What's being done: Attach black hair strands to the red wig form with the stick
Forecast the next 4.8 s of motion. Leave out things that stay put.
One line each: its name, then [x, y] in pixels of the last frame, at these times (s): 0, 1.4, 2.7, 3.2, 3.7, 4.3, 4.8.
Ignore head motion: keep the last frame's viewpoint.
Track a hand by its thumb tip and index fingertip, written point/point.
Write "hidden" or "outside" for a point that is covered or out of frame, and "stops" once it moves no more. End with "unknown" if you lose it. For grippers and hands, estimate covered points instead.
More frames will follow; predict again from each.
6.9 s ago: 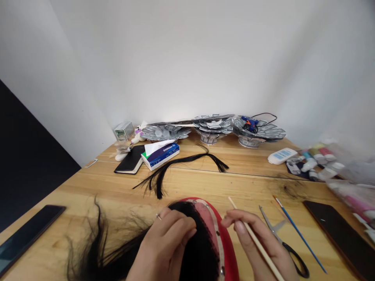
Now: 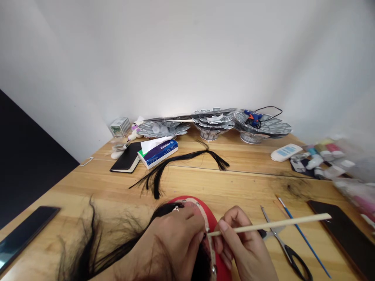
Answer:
long wooden stick: [270, 225] [261, 220] hidden hidden [249, 214] [246, 216] [250, 218]
left hand: [198, 232]/[204, 243] [192, 242]/[206, 243] [192, 237]/[197, 255] unknown

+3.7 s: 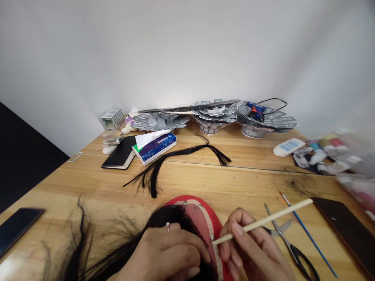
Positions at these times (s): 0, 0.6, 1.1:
left hand: [205, 263]/[208, 271] [207, 270]/outside [206, 269]/outside

